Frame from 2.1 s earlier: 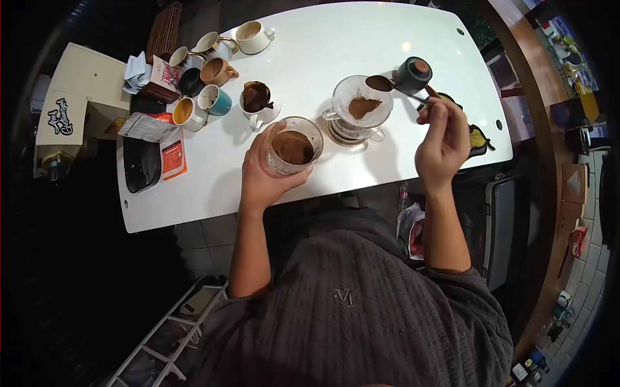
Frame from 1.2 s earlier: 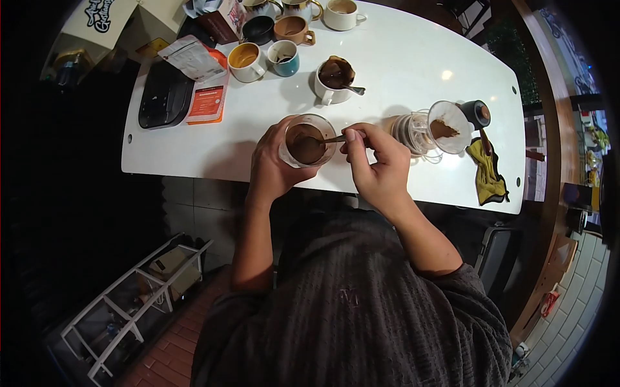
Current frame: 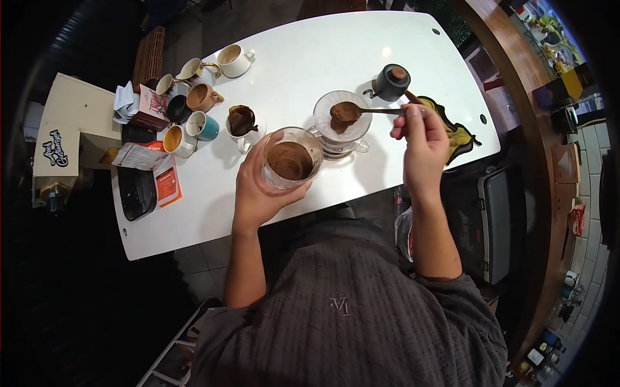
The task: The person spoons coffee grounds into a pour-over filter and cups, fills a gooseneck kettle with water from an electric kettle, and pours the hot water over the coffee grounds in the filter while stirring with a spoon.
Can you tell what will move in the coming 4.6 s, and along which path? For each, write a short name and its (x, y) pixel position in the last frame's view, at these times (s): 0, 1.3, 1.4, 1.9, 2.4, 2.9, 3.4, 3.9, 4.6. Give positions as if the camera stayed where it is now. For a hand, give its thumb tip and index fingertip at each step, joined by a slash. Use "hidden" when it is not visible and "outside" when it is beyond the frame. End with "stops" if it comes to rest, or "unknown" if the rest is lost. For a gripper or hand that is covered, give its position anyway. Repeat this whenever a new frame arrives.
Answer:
clear glass of coffee grounds: (291, 159) (221, 189) (218, 190) (194, 191) (182, 192) (187, 189) (195, 176) (261, 143) (292, 138)
dark coffee-dusted spoon: (376, 110) (252, 135) (222, 161) (190, 183) (178, 185) (185, 185) (198, 166) (280, 132) (364, 95)
left hand: (307, 184)/(279, 135) (240, 198)/(209, 179) (237, 200)/(207, 180) (211, 199)/(184, 181) (197, 201)/(170, 185) (202, 199)/(173, 181) (212, 192)/(179, 162) (280, 169)/(246, 123) (310, 165)/(279, 117)
right hand: (413, 108)/(401, 108) (282, 117)/(278, 115) (239, 144)/(238, 143) (191, 172)/(195, 175) (177, 176)/(182, 177) (186, 177)/(190, 177) (209, 147)/(209, 150) (309, 115)/(301, 120) (411, 82)/(395, 82)

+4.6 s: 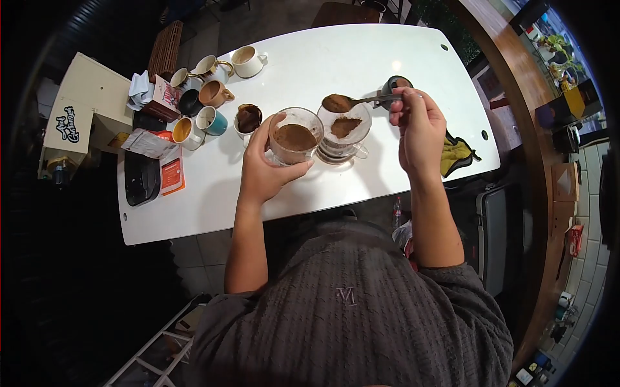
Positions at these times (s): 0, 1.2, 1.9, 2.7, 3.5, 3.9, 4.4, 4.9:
clear glass of coffee grounds: (294, 136) (285, 134) (283, 136) (274, 143) (242, 158) (212, 178) (204, 179) (207, 181)
dark coffee-dusted spoon: (364, 101) (377, 104) (375, 105) (369, 114) (263, 139) (213, 169) (204, 170) (205, 168)
left hand: (309, 163)/(284, 116) (299, 159)/(271, 117) (298, 160)/(270, 119) (288, 168)/(262, 126) (254, 179)/(232, 141) (221, 195)/(202, 166) (214, 196)/(194, 165) (197, 195)/(173, 164)
right hand: (409, 91)/(394, 90) (405, 101)/(395, 101) (404, 103)/(394, 102) (387, 119)/(385, 117) (294, 125)/(287, 125) (212, 162)/(216, 162) (203, 168)/(209, 158) (260, 185)/(263, 178)

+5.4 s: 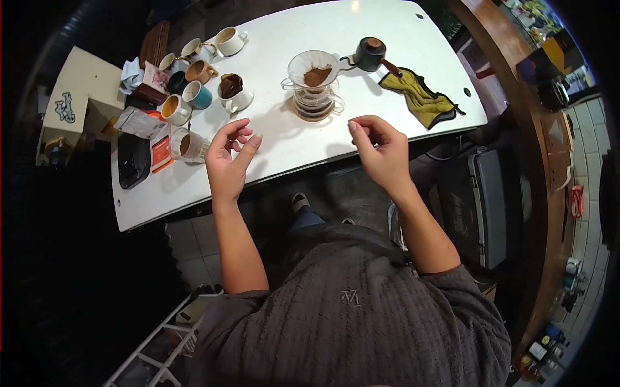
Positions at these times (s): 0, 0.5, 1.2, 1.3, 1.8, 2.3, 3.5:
shiny silver spoon: (239, 90) (239, 90) (216, 76) (217, 76) (214, 78) (215, 84) (531, 145)
left hand: (260, 139)/(247, 121) (181, 144)/(173, 134) (162, 122)/(160, 112) (162, 121)/(160, 111) (164, 122)/(162, 112) (166, 128)/(163, 118) (462, 118)/(462, 105)
right hand: (353, 127)/(352, 124) (236, 107)/(253, 89) (227, 80)/(223, 76) (227, 80)/(224, 75) (225, 80)/(220, 77) (226, 90)/(222, 83) (549, 173)/(541, 161)

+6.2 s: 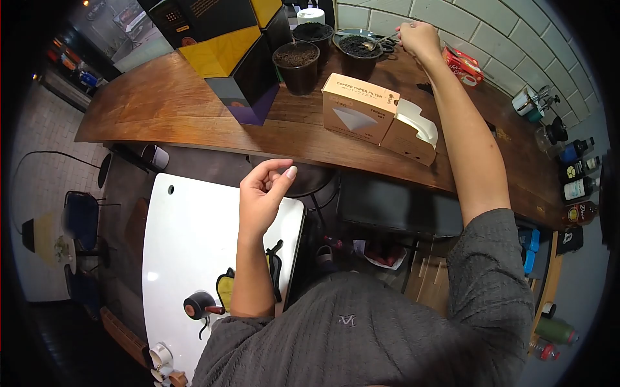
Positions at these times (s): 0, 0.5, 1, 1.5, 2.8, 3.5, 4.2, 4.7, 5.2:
shiny silver spoon: (386, 40) (386, 41) (392, 35) (393, 32) (315, 370) outside (204, 383) (208, 386) outside
right hand: (403, 24)/(398, 30) (409, 37)/(399, 39) (417, 31)/(408, 32) (420, 30)/(415, 30) (295, 361)/(296, 363) outside (202, 380)/(201, 377) (213, 385)/(209, 385) (213, 386)/(209, 386)

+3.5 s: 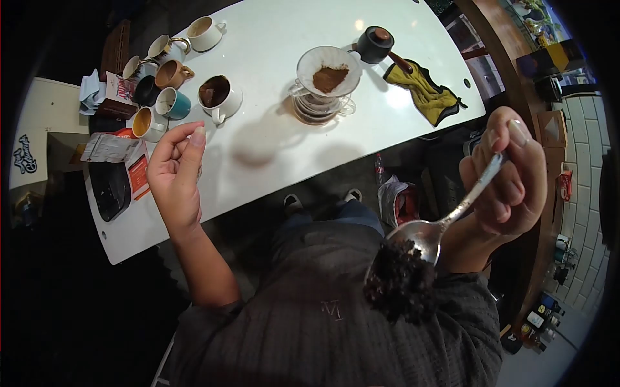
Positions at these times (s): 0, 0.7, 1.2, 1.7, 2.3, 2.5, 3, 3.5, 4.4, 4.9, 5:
shiny silver spoon: (448, 221) (363, 64) (357, 73) (353, 73) (352, 76) (355, 72) (357, 64) (355, 68) (350, 70) (350, 62) (346, 63)
left hand: (197, 135)/(198, 123) (227, 123)/(224, 115) (235, 106)/(232, 99) (285, 100)/(284, 91) (294, 93)/(292, 94) (294, 93)/(292, 95) (293, 93)/(291, 95) (294, 93)/(293, 95) (296, 98)/(295, 98) stops
right hand: (518, 118)/(495, 139) (402, 54)/(388, 53) (387, 76)/(382, 69) (383, 76)/(376, 69) (379, 78)/(376, 72) (384, 74)/(379, 69) (384, 64)/(378, 60) (381, 61)/(378, 59) (374, 63)/(370, 60) (376, 64)/(373, 59) (370, 65)/(367, 61)

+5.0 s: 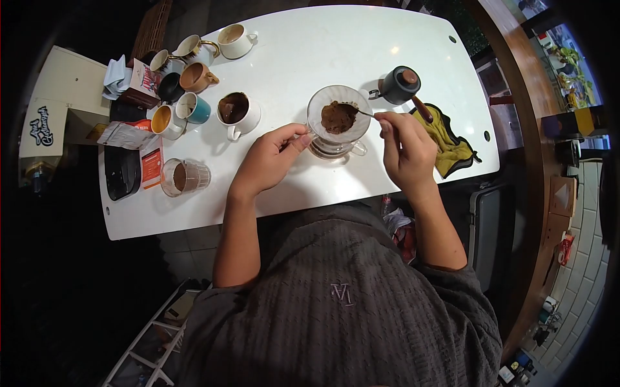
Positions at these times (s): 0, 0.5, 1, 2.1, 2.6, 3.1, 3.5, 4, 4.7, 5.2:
black gooseneck kettle: (400, 85) (400, 85) (400, 85) (400, 85) (412, 74) (415, 54) (397, 52) (416, 67) (391, 55) (422, 57)
left hand: (309, 139)/(309, 137) (309, 139)/(310, 140) (309, 139)/(310, 142) (303, 135)/(304, 136) (302, 135)/(300, 132) (294, 134)/(293, 131) (291, 134)/(293, 133) unknown
right hand: (384, 121)/(382, 117) (388, 122)/(386, 119) (378, 118)/(379, 113) (422, 100)/(435, 100) (430, 95)/(423, 102) (438, 84)/(432, 87) (422, 85)/(419, 89) (444, 101)/(438, 101) (419, 87)/(417, 89) (445, 90)/(441, 88)

